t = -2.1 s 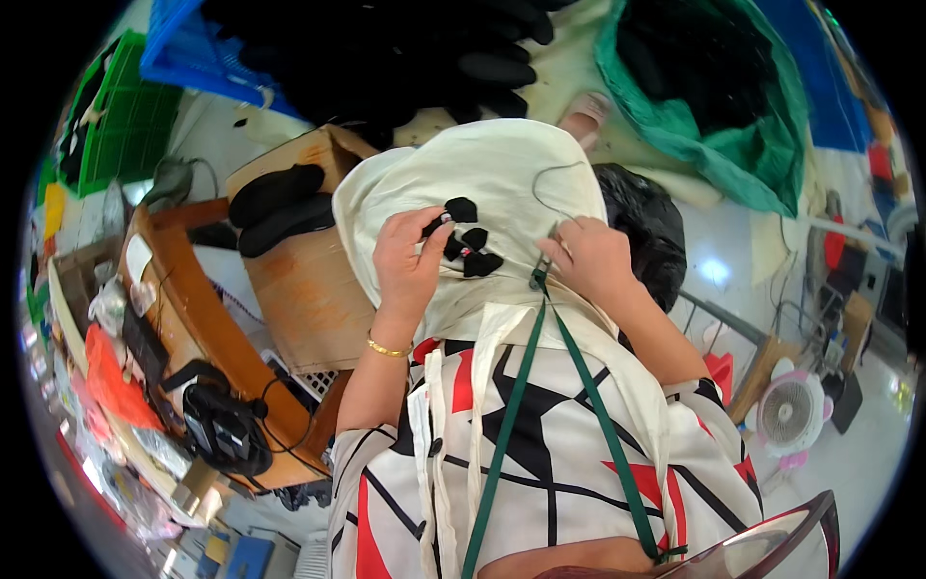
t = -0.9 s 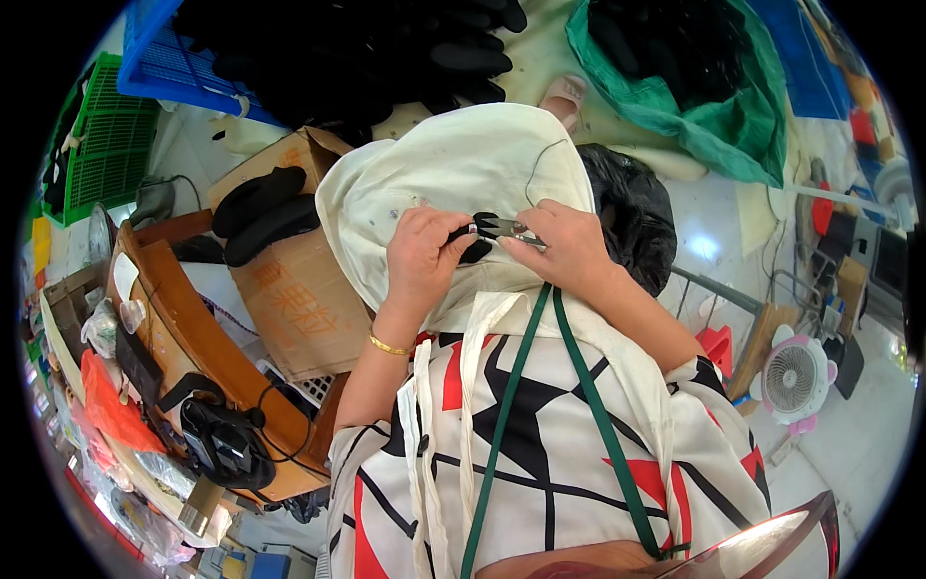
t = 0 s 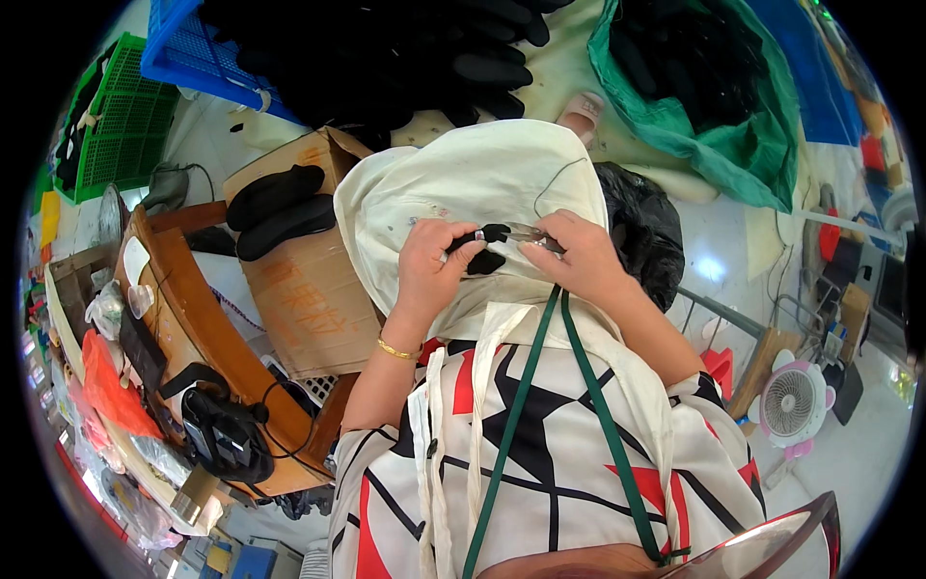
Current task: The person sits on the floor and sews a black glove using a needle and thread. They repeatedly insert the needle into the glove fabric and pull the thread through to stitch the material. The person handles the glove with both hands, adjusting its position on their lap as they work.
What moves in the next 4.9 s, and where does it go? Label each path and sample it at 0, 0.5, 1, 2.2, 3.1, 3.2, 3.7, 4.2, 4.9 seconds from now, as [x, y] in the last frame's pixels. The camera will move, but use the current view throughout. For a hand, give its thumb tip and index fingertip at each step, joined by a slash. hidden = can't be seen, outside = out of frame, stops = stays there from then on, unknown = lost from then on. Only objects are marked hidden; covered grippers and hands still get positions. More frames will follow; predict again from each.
black bow with rhinestone: [479, 234] [482, 251] [489, 258] [502, 272] [488, 257] [487, 255] [479, 247] [481, 239] [501, 235]
thread snips: [532, 236] [514, 270] stops
sewing needle with black thread: [561, 171] [514, 239] [503, 254] hidden hidden hidden [643, 200] [499, 229] [506, 218]
left hand: [476, 247]/[473, 229] [479, 260]/[479, 243] [486, 269]/[488, 250] [497, 289]/[498, 273] [496, 261]/[495, 247] [493, 270]/[491, 255] [474, 253]/[473, 243] [475, 247]/[474, 234] [310, 174]/[302, 176]
right hand: [528, 250]/[542, 239] [523, 245]/[515, 237] [531, 256]/[511, 252] [517, 274]/[505, 241] [511, 266]/[504, 262] [502, 299]/[495, 297] [696, 154]/[690, 172] [504, 233]/[503, 227] [513, 225]/[513, 224]

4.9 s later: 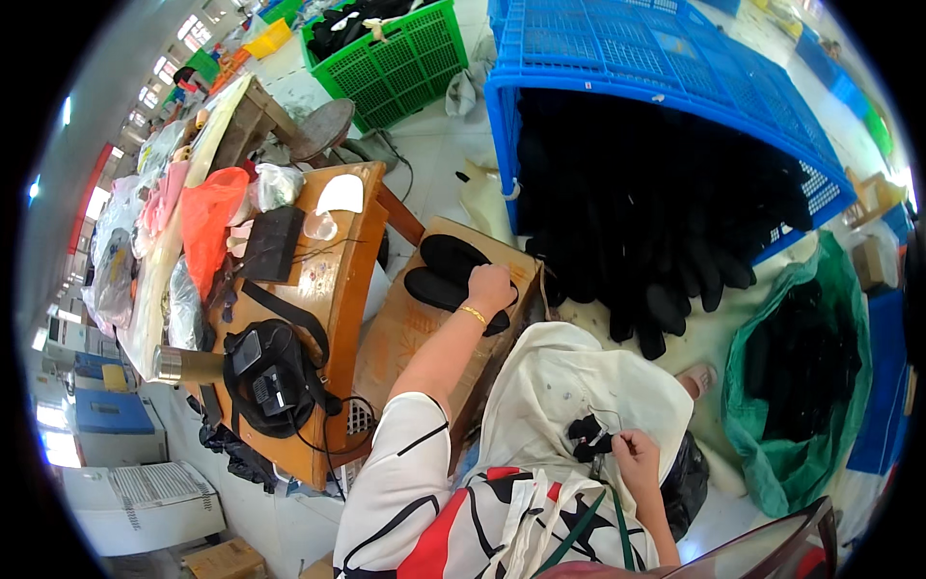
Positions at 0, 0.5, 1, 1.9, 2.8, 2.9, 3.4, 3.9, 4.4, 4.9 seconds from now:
black flat shoe: [460, 263] [582, 396] [565, 397] [574, 401] [577, 400] [577, 400] [577, 401] [570, 401] [568, 406] [566, 411]
black bow with rhinestone: [603, 441] [679, 389] [639, 390] hidden hidden hidden hidden hidden hidden hidden
sewing needle with black thread: [613, 433] [685, 396] [651, 401] [602, 415] [586, 404] [586, 404] [586, 409] [584, 408] [582, 398] [626, 408]
left hand: [509, 284]/[502, 279] [542, 450]/[529, 433] [572, 422]/[556, 401] [567, 389]/[572, 393] [575, 400]/[561, 396] [575, 400]/[563, 396] [575, 404]/[567, 405] [572, 399]/[561, 396] [579, 419]/[575, 415] [594, 431]/[574, 433]
right hand: [616, 441]/[616, 440] [687, 403]/[682, 402] [653, 402]/[648, 402] [608, 423]/[606, 413] [598, 418]/[592, 412] [598, 419]/[592, 413] [591, 419]/[591, 415] [591, 420]/[590, 415] [598, 411]/[602, 406] [635, 400]/[627, 405]

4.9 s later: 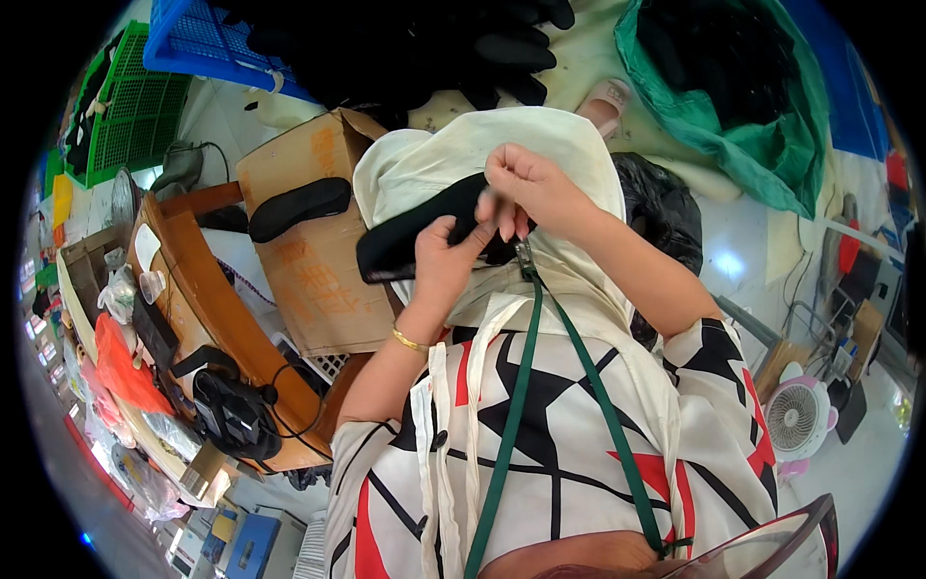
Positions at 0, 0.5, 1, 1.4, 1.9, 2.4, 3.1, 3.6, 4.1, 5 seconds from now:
black flat shoe: [427, 232] [507, 204] [501, 200] [499, 201] [496, 197] stops
black bow with rhinestone: hidden [521, 218] [504, 232] [498, 235] [506, 239] [508, 239] [516, 235] [521, 233] [531, 226] hidden
sewing needle with black thread: [489, 181] [611, 164] [620, 176] [584, 189] [518, 239] [519, 239] [525, 241] [528, 238] hidden hidden
left hand: [488, 226]/[468, 243] [533, 230]/[524, 205] [524, 248]/[507, 237] [511, 242]/[506, 240] [499, 237]/[502, 234] [502, 235]/[504, 234] [516, 244]/[509, 239] [525, 239]/[515, 235] [533, 240]/[528, 239] [501, 224]/[497, 219]
right hand: [491, 166]/[490, 177] [640, 142]/[636, 141] [628, 169]/[629, 163] [592, 193]/[588, 188] [537, 248]/[528, 239] [539, 249]/[529, 239] [537, 246]/[531, 244] [531, 242]/[534, 242] [536, 222]/[533, 209] [509, 213]/[513, 213]

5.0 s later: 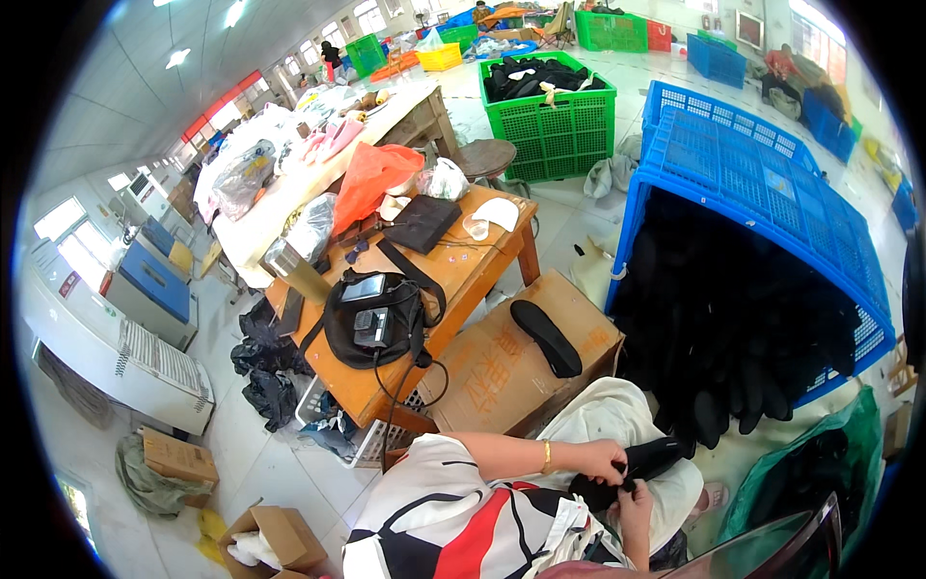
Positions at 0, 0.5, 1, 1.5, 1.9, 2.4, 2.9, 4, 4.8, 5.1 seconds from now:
sewing needle with black thread: hidden hidden hidden hidden hidden [625, 489] [598, 493] [598, 492] [594, 483] [598, 479]
left hand: [618, 483]/[618, 480] [609, 487]/[610, 482] [608, 486]/[610, 482] [605, 487]/[607, 483] [598, 492]/[602, 488] [581, 488]/[595, 490] stops
right hand: [620, 485]/[621, 487] [620, 484]/[619, 484] [620, 481]/[620, 482] [672, 469]/[668, 475] [732, 510]/[727, 508] [627, 498]/[624, 495] [603, 504]/[602, 500] [602, 500]/[601, 496] [596, 489]/[601, 486] [603, 485]/[607, 484]

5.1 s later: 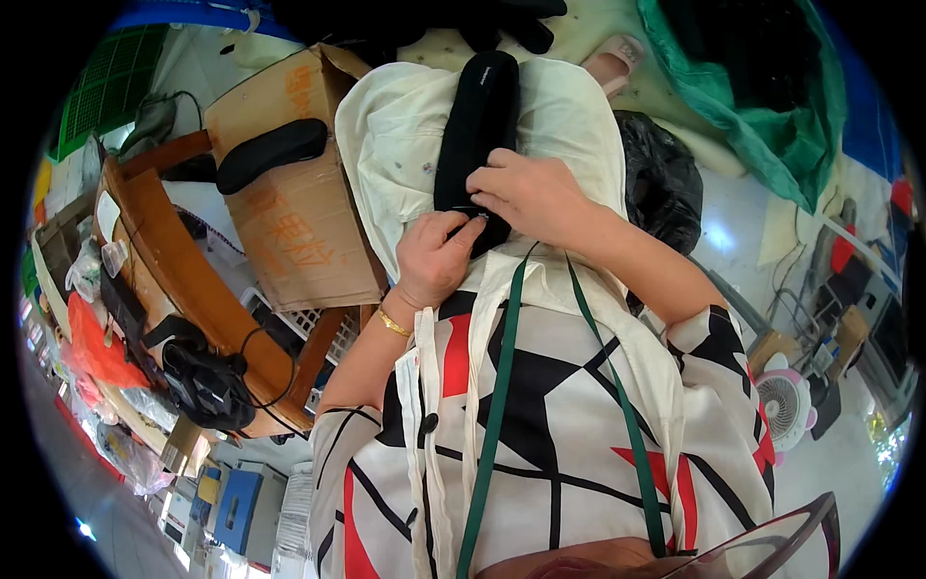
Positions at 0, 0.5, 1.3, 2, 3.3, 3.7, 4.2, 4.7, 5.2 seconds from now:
black flat shoe: [476, 145] [477, 147] [479, 146] [481, 144] [479, 144] [480, 149] [476, 165] [476, 158] [478, 150]
sewing needle with black thread: [469, 204] [475, 166] [491, 213] [487, 215] [464, 209] [440, 163] [437, 124] [456, 118] [485, 189]
right hand: [482, 202]/[484, 195] [475, 144]/[476, 157] [507, 220]/[502, 212] [502, 224]/[501, 215] [477, 203]/[482, 197] [447, 165]/[463, 169] [450, 117]/[449, 135] [469, 136]/[470, 136] [497, 238]/[497, 217]

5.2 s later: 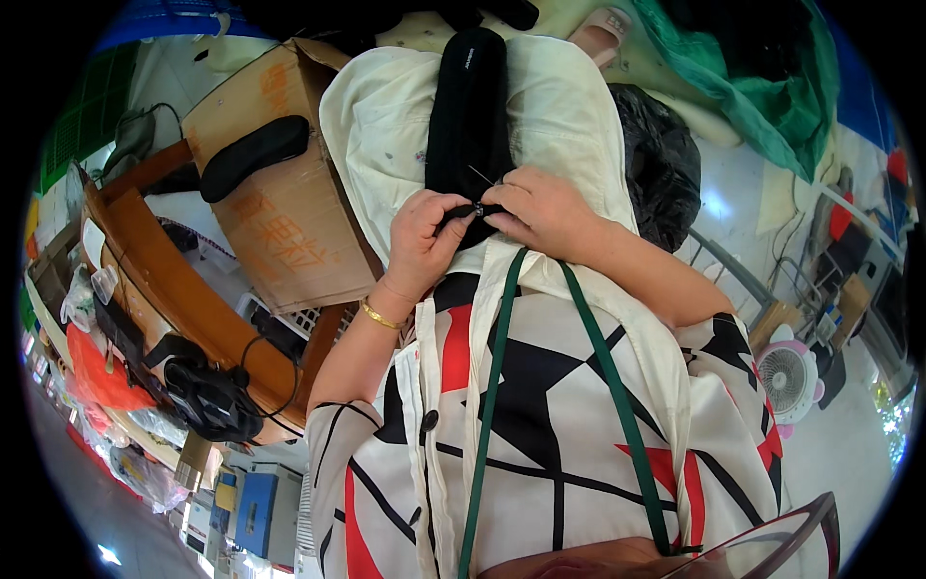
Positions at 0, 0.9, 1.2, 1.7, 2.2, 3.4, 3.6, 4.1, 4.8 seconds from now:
black flat shoe: [469, 133] [470, 133] [468, 135] [467, 131] [474, 129] [397, 168] [400, 166] [402, 165] [424, 155]
black bow with rhinestone: [479, 210] [479, 211] [477, 210] [469, 198] hidden [383, 109] [378, 113] [378, 113] [385, 109]
sewing needle with black thread: [479, 174] [475, 178] [489, 144] [490, 72] [574, 89] [533, 136] [530, 128] [436, 100] [436, 76]
left hand: [466, 218]/[464, 205] [472, 221]/[468, 209] [472, 220]/[466, 209] [475, 208]/[469, 199] [489, 207]/[456, 189] [352, 68]/[339, 67] [339, 90]/[330, 118] [381, 114]/[374, 131] [376, 112]/[372, 117]
right hand: [496, 224]/[494, 202] [497, 221]/[491, 205] [504, 184]/[505, 179] [557, 87]/[554, 106] [581, 90]/[592, 80] [559, 150]/[563, 143] [552, 137]/[549, 127] [428, 142]/[423, 100] [432, 131]/[448, 117]

